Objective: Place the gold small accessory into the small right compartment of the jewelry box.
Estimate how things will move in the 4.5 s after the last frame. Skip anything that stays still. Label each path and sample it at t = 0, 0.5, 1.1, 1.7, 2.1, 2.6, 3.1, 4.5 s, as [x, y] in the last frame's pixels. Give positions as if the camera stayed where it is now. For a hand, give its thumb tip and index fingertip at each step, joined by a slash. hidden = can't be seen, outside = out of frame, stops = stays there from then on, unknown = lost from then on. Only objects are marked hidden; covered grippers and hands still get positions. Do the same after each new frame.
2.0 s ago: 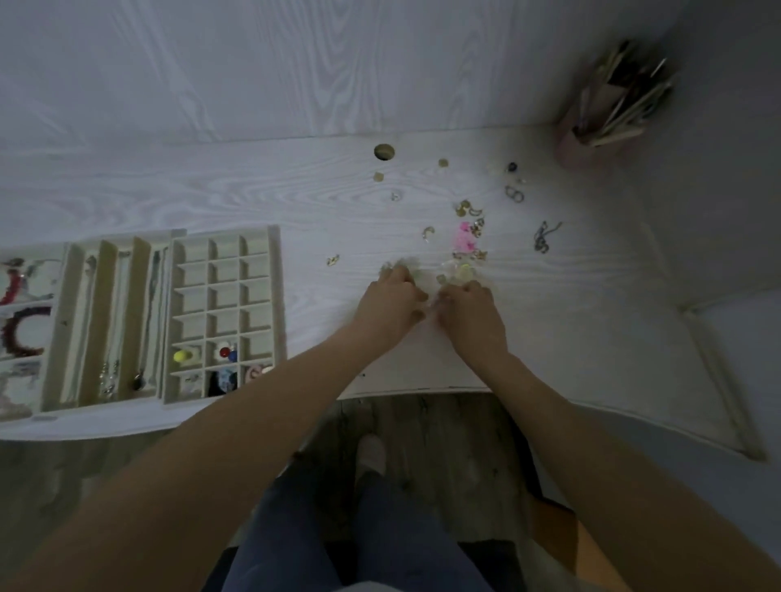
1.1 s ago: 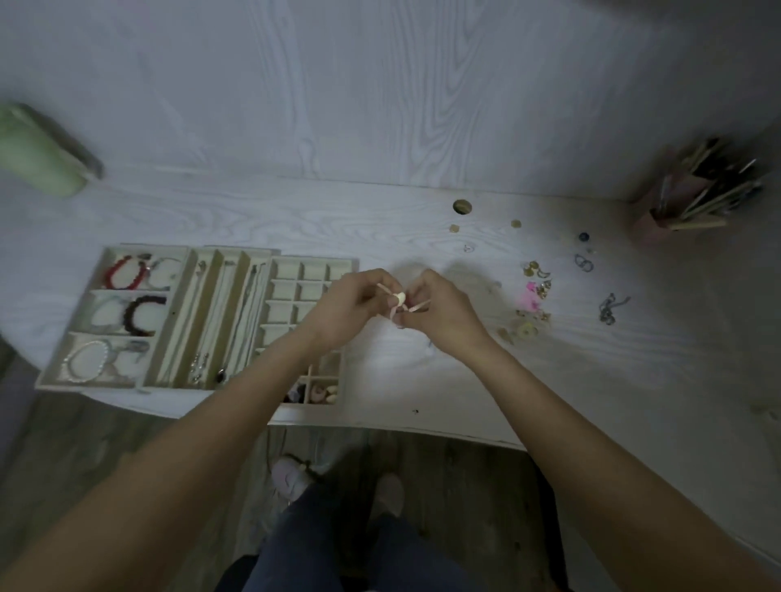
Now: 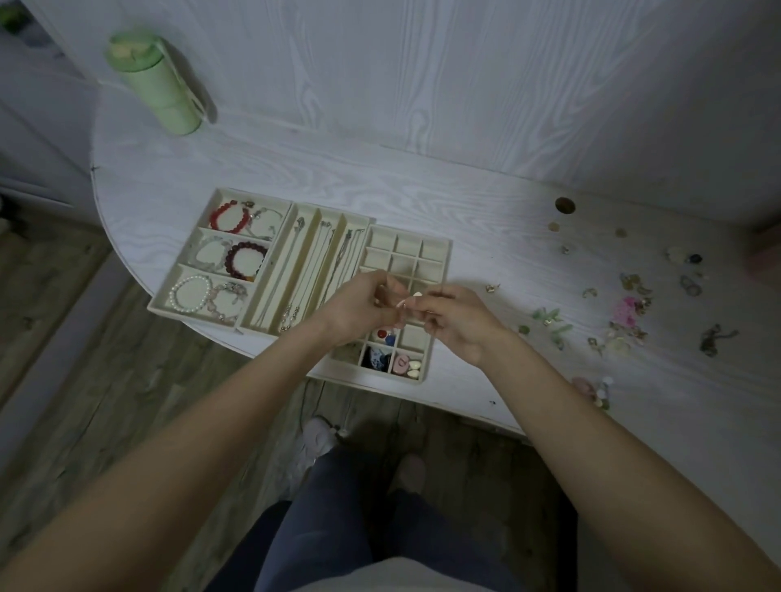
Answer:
pink ring accessory with cream heart: [408, 302] [414, 329] [416, 336] [410, 338] stops
left hand: [402, 317]/[405, 300] [408, 335]/[411, 327] [411, 340]/[415, 340] [395, 336]/[399, 324] [408, 351]/[400, 337] [412, 358]/[404, 337] [409, 358]/[403, 344] [398, 339]/[411, 334]
right hand: [402, 308]/[414, 297] [418, 332]/[422, 324] [424, 330]/[421, 325] [421, 336]/[415, 333] [423, 333]/[418, 332] [423, 334]/[421, 331] [426, 331]/[426, 335] [424, 334]/[425, 320]

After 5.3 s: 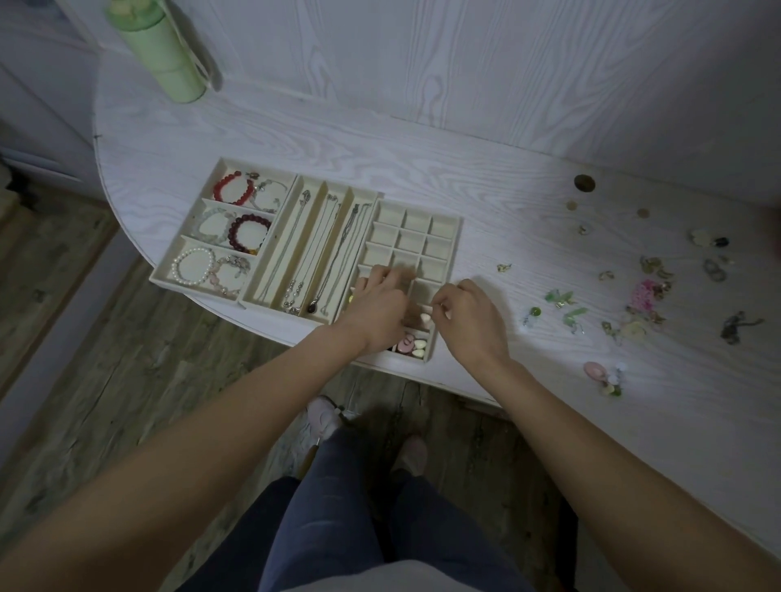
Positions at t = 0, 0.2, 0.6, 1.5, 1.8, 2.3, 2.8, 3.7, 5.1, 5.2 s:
pink ring accessory with cream heart: [594, 371] [594, 371] [597, 357] [604, 321] [532, 280] [426, 289] [424, 294] [417, 312] [417, 320] [416, 320]
left hand: [406, 316]/[423, 312] [434, 301]/[456, 293] [555, 337]/[564, 325] [588, 303]/[595, 314] [527, 273]/[528, 274] [426, 280]/[421, 286] [418, 285]/[426, 286] [411, 309]/[406, 303] [412, 305]/[390, 310] [414, 304]/[389, 310]
right hand: [440, 302]/[435, 301] [490, 305]/[481, 296] [601, 362]/[601, 341] [617, 320]/[602, 332] [546, 275]/[539, 275] [435, 286]/[434, 280] [426, 298]/[430, 295] [430, 308]/[432, 306] [430, 313]/[432, 314] [434, 310]/[432, 316]

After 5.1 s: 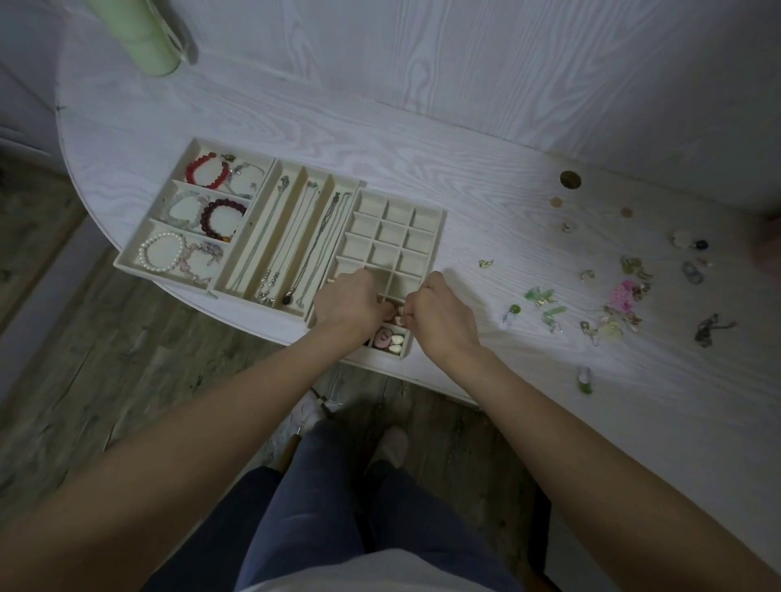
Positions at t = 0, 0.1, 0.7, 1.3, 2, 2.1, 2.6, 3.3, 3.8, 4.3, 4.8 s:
left hand: [391, 300]/[368, 304] [392, 299]/[366, 304] [384, 309]/[389, 301] [384, 321]/[388, 306] [393, 324]/[382, 309] [395, 326]/[384, 307] [395, 330]/[394, 315] [389, 320]/[387, 302] [375, 315]/[381, 302] [374, 315]/[377, 301] [374, 315]/[371, 308]
right hand: [409, 308]/[411, 309] [413, 306]/[411, 312] [411, 306]/[417, 309] [424, 304]/[417, 305] [422, 312]/[417, 313] [421, 309]/[416, 311] [421, 307]/[415, 300] [415, 318]/[411, 318] [422, 316]/[412, 313] [423, 303]/[413, 302] [425, 298]/[417, 298]

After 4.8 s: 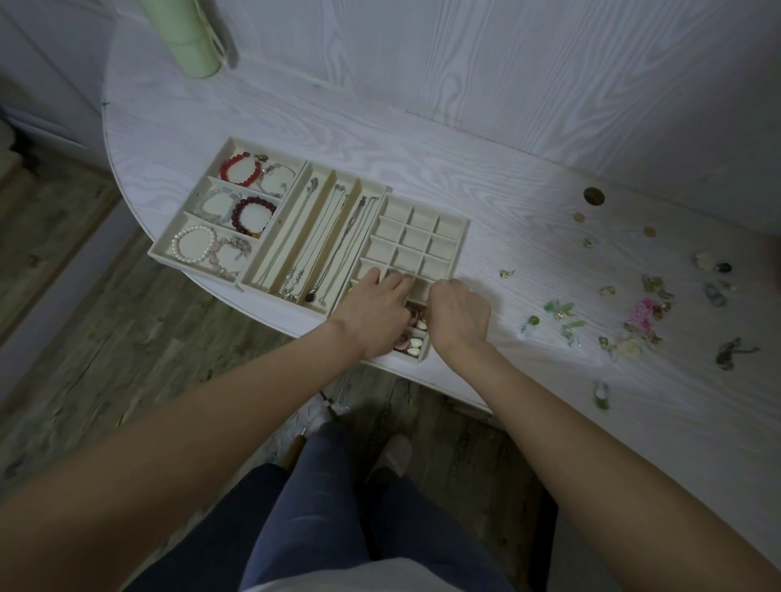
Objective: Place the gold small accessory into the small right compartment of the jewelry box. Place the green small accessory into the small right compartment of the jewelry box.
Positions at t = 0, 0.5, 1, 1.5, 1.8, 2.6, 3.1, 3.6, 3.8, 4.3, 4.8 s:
green bead and white flower earring: [530, 325] [530, 325] [530, 325] [530, 325] [530, 325] [537, 308] [453, 265] [424, 284] [429, 289] [423, 294] [423, 294]
left hand: [396, 317]/[392, 310] [398, 319]/[392, 309] [397, 322]/[391, 312] [418, 311]/[418, 297] [485, 302]/[491, 293] [531, 307]/[531, 300] [457, 275]/[458, 275] [412, 278]/[416, 279] [420, 281]/[425, 283] [410, 285]/[414, 277] [406, 284]/[419, 278]
right hand: [446, 303]/[438, 303] [441, 304]/[438, 311] [429, 310]/[430, 310] [477, 295]/[481, 299] [552, 317]/[540, 301] [538, 315]/[540, 300] [471, 266]/[461, 260] [436, 284]/[432, 287] [439, 291]/[435, 292] [434, 293]/[436, 293] [433, 294]/[428, 291]

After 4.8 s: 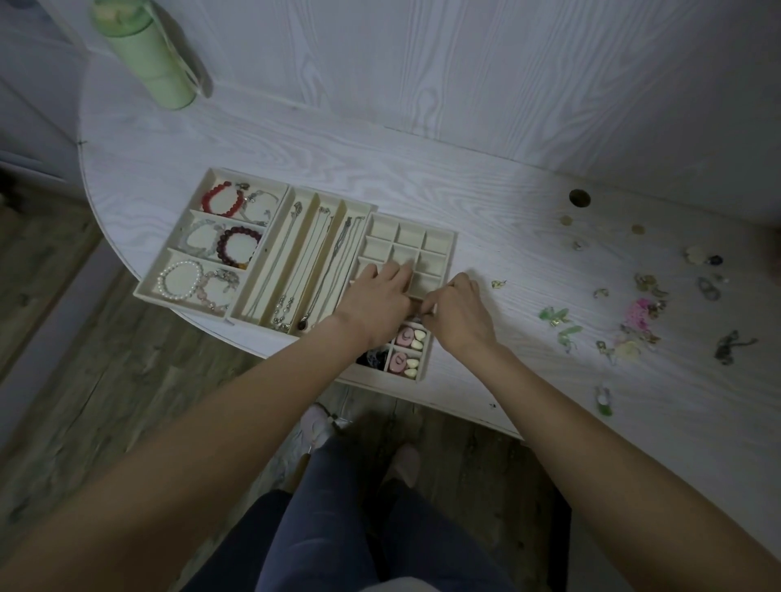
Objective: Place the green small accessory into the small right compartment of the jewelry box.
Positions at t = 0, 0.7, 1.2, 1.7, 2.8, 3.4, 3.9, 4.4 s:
right hand: [425, 312]/[420, 309] [436, 308]/[426, 311] [436, 307]/[427, 306] [433, 307]/[429, 298] [433, 310]/[429, 309] [425, 305]/[426, 293] [431, 308]/[426, 305] [430, 310]/[426, 307]

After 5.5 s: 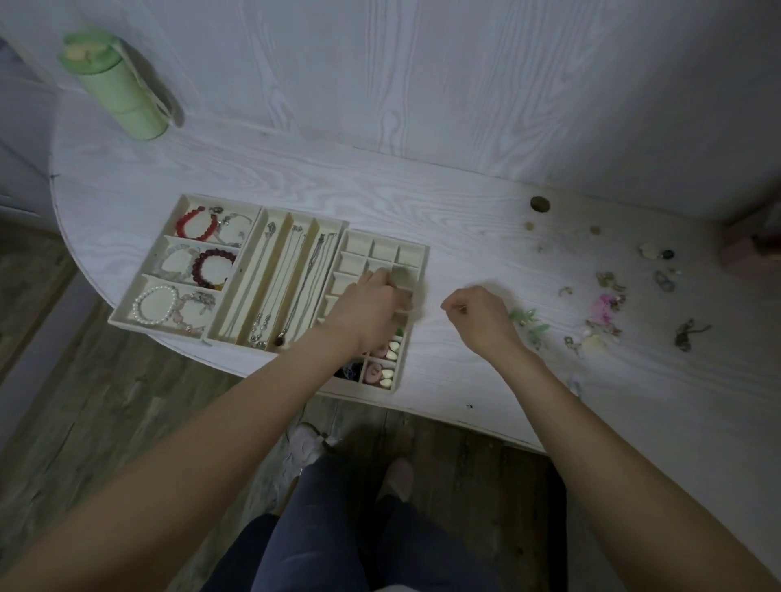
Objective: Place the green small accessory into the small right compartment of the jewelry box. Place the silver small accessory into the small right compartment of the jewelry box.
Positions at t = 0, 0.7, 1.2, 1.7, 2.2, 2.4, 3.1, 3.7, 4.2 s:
pale green leaf earring: hidden hidden hidden hidden [453, 275] [422, 279] [322, 291] [321, 293] [329, 308]
pale green leaf earring: hidden [538, 334] [529, 337] [528, 329] [495, 285] [433, 289] [351, 296] [359, 279] [363, 290]
left hand: [394, 311]/[403, 297] [510, 334]/[536, 299] [503, 314]/[500, 303] [502, 329]/[495, 317] [464, 292]/[454, 283] [416, 291]/[401, 284] [314, 296]/[307, 288] [310, 290]/[311, 291] [302, 299]/[311, 295]
right hand: [455, 304]/[442, 305] [570, 340]/[552, 316] [527, 336]/[538, 328] [525, 328]/[535, 329] [476, 268]/[463, 269] [403, 266]/[405, 269] [326, 281]/[321, 285] [327, 286]/[332, 289] [338, 300]/[342, 304]

